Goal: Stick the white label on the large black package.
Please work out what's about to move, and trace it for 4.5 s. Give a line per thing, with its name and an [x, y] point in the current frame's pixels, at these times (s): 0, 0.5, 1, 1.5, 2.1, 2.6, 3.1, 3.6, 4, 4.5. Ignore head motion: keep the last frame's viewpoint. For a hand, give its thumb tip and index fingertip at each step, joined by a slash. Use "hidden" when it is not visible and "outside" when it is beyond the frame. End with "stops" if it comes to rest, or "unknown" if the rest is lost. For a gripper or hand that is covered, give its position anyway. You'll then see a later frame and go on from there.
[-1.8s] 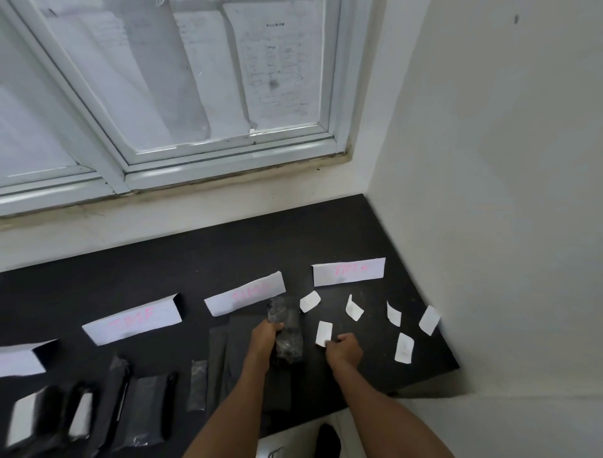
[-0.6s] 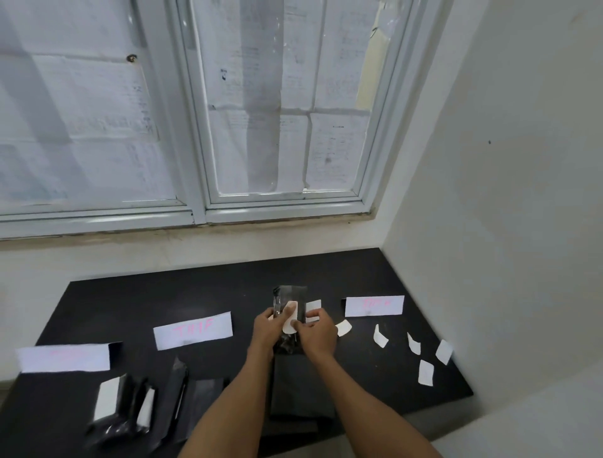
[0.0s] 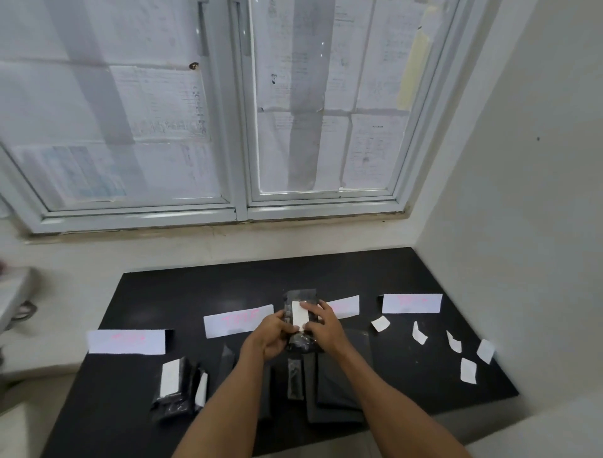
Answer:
small black plastic-wrapped package: [301, 320] [228, 337] [213, 375] [220, 383] [219, 384] [214, 392] stops
white label: [300, 315] [228, 328] [216, 365] [216, 377] [215, 377] [211, 382] stops
medium rectangular black package: [264, 392] [264, 392] [264, 392] [264, 392] [249, 388] [313, 340] [408, 335] [423, 330] [412, 318] [362, 307]
white label: [468, 371] [468, 371] [468, 371] [468, 371] [468, 371] [468, 371] [468, 371] [468, 369] [454, 335] [364, 305]
left hand: [296, 335]/[303, 315] [221, 332]/[228, 333] [194, 377]/[197, 365] [207, 389]/[204, 370] [212, 385]/[208, 377] [304, 337]/[301, 337] [407, 328]/[404, 326] [422, 324]/[417, 321] [412, 313]/[409, 311] [357, 304]/[363, 303]
right hand: [306, 328]/[298, 306] [231, 342]/[234, 320] [218, 380]/[214, 359] [237, 384]/[230, 369] [244, 388]/[257, 381] [316, 343]/[318, 335] [431, 340]/[426, 349] [477, 361]/[479, 365] [466, 330]/[461, 330] [371, 301]/[371, 303]

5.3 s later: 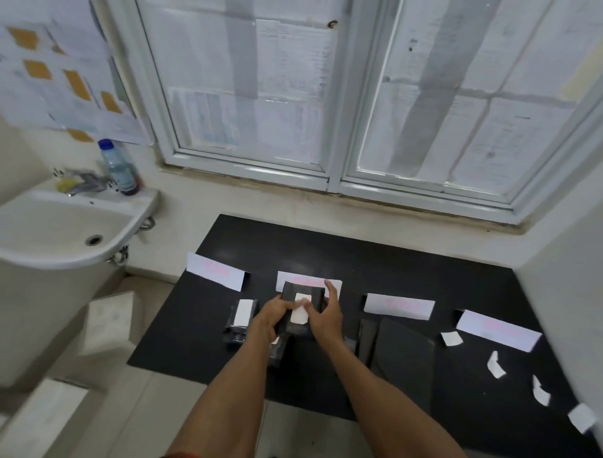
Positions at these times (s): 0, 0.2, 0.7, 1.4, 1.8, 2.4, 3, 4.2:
small black plastic-wrapped package: [277, 351] [277, 351] [277, 351] [281, 331] [281, 326] [266, 295] [287, 312] [274, 336]
white label: [274, 329] [274, 329] [276, 328] [280, 327] [278, 321] [265, 293] [286, 308] hidden
medium rectangular black package: [301, 310] [284, 311] [291, 318] [313, 347] stops
white label: [301, 309] [282, 309] [291, 316] [311, 342] stops
long narrow black package: [290, 323] [290, 323] [290, 323] [290, 323] [290, 323] [284, 330] [323, 321] [304, 336]
left hand: [304, 306]/[303, 300] [284, 296]/[280, 301] [279, 333]/[290, 306] [278, 334]/[279, 319] [282, 343]/[282, 309] [276, 302]/[266, 277] [291, 322]/[286, 293] [295, 333]/[298, 313]
right hand: [303, 300]/[322, 282] [283, 320]/[282, 301] [296, 333]/[293, 304] [316, 356]/[321, 332] [310, 351]/[314, 330] [263, 342]/[283, 324] [331, 318]/[320, 317] [341, 350]/[350, 345]

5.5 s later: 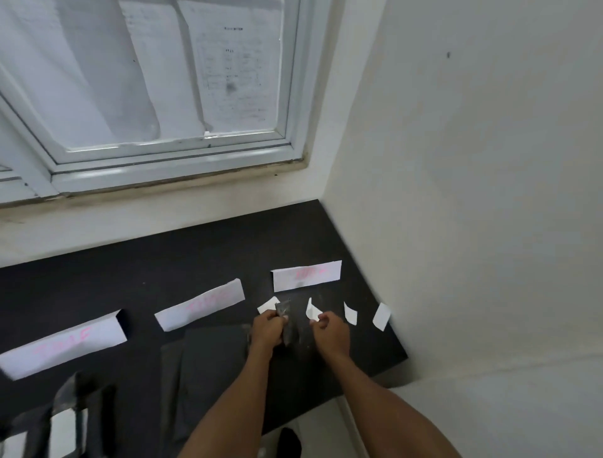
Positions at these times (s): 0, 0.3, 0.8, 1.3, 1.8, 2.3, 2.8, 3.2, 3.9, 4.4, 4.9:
tiny slim black package: [286, 323] [281, 316] [271, 312] [223, 341] [191, 361] [185, 361] [186, 359] [189, 353] [189, 338] [179, 360] [150, 370]
white label: [314, 311] [312, 301] [280, 297] [229, 329] [197, 351] [188, 354] [189, 351] [192, 344] [192, 336] [179, 358] [153, 363]
left hand: [285, 324]/[289, 319] [278, 317]/[284, 312] [269, 312]/[272, 310] [222, 318]/[225, 329] [184, 337]/[200, 347] [176, 333]/[188, 347] [178, 333]/[187, 345] [193, 354]/[196, 347] [176, 338]/[179, 338] [160, 386]/[181, 361] [146, 350]/[155, 368]
right hand: [312, 322]/[317, 322] [308, 301]/[315, 307] [283, 311]/[282, 305] [234, 350]/[229, 344] [197, 376]/[192, 370] [187, 384]/[181, 378] [187, 383]/[183, 375] [191, 375]/[184, 363] [197, 403]/[198, 375] [178, 373]/[178, 337] [131, 402]/[154, 345]

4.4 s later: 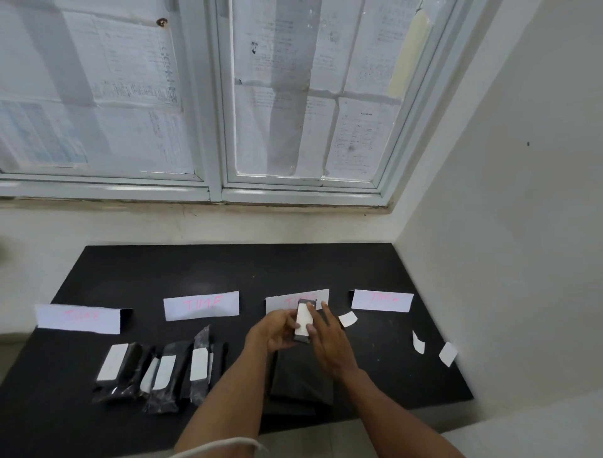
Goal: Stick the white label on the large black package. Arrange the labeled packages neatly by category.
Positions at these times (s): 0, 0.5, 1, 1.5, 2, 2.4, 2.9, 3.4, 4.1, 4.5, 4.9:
tiny slim black package: [304, 320] [284, 322] [279, 324] [263, 335] [191, 359] [171, 370] [166, 376] stops
white label: [304, 319] [286, 318] [281, 320] [264, 332] [192, 356] [171, 365] [165, 375] stops
large flat black package: [302, 365] [302, 365] [302, 365] [302, 365] [302, 365] [302, 365] [302, 365] [307, 360] [321, 358] [304, 351] [298, 346]
white label: [348, 319] [348, 319] [348, 319] [348, 319] [348, 319] [348, 319] [348, 319] [348, 319] [348, 319] [349, 319] [334, 310]
left hand: [297, 330]/[310, 317] [288, 305]/[286, 323] [279, 308]/[275, 325] [259, 321]/[256, 337] [178, 349]/[184, 354] [165, 373]/[165, 373] [220, 345]/[215, 331] [306, 344]/[288, 345] [315, 328]/[305, 341] [288, 324]/[289, 334] [281, 315]/[282, 327]
right hand: [309, 324]/[308, 303] [284, 330]/[295, 302] [274, 331]/[285, 305] [260, 343]/[268, 316] [184, 373]/[188, 343] [163, 381]/[167, 355] [279, 347]/[284, 333] [327, 356]/[345, 351] [348, 328]/[338, 341] [356, 314]/[361, 320] [347, 305]/[346, 301]

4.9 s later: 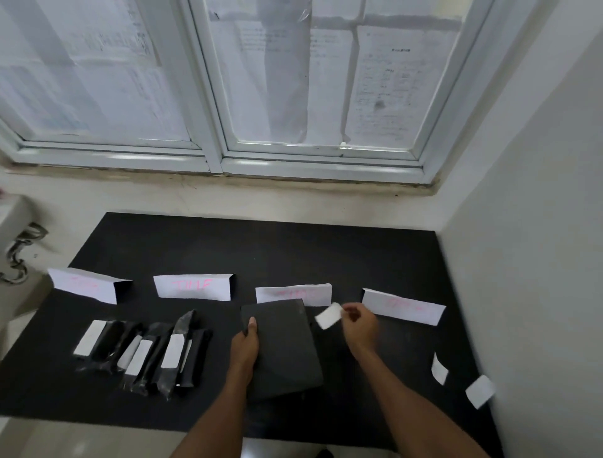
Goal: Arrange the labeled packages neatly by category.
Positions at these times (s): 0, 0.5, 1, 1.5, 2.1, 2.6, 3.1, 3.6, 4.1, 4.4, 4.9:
large flat black package: [282, 348] [278, 353] [233, 339] [205, 349] [156, 342] [152, 360] [156, 371] [159, 367] [159, 365] [146, 367] [150, 365]
white label: [329, 316] [273, 345] [231, 329] [199, 339] [152, 332] [142, 353] [149, 362] [150, 360] [154, 359] [146, 360] [148, 359]
large flat dark gray-black package: [248, 373] [248, 373] [248, 373] [248, 373] [248, 373] [248, 373] [248, 373] [248, 373] [248, 373] [248, 373] [271, 371]
left hand: [254, 318]/[259, 329] [268, 321]/[266, 335] [222, 316]/[222, 319] [174, 308]/[186, 319] [114, 306]/[129, 325] [126, 344]/[114, 343] [137, 345]/[117, 348] [137, 337]/[126, 338] [131, 340]/[127, 343] [181, 328]/[179, 313] [283, 384]/[244, 358]
right hand: [342, 314]/[341, 310] [278, 335]/[280, 321] [217, 358]/[226, 328] [174, 348]/[205, 321] [114, 386]/[126, 344] [135, 383]/[141, 389] [132, 368]/[171, 380] [132, 343]/[168, 371] [163, 332]/[186, 359] [232, 349]/[248, 360] [375, 387]/[384, 392]

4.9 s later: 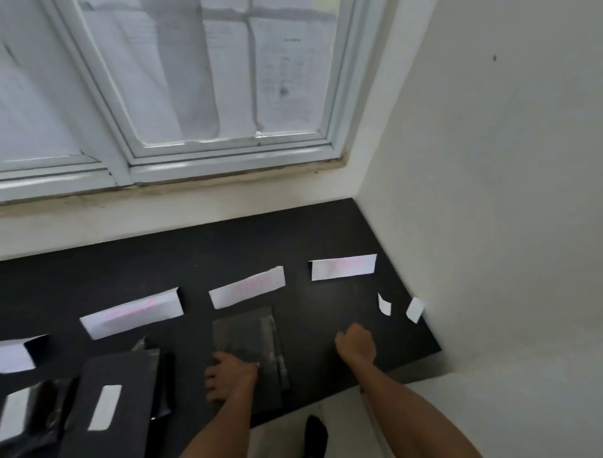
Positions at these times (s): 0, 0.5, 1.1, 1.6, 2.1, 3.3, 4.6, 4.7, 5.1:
large flat dark gray-black package: [248, 361] [291, 334] [307, 326] [274, 351] [228, 366] [153, 407] [98, 423] [97, 432] [110, 420]
white label: [384, 305] [382, 300] [352, 278] [273, 322] [222, 342] [154, 377] [102, 394] [104, 404] [106, 400]
left hand: [264, 365]/[219, 360] [296, 321]/[285, 326] [302, 305]/[305, 316] [279, 331]/[272, 339] [210, 342]/[208, 355] [126, 450]/[142, 413] outside/[82, 433] outside/[79, 445] [81, 428]/[50, 410]
right hand: [342, 334]/[350, 336] [383, 306]/[391, 302] [361, 287]/[363, 289] [288, 343]/[277, 332] [231, 399]/[222, 372] [144, 416]/[134, 369] [86, 432]/[102, 379] [103, 434]/[113, 387] [133, 434]/[141, 425]

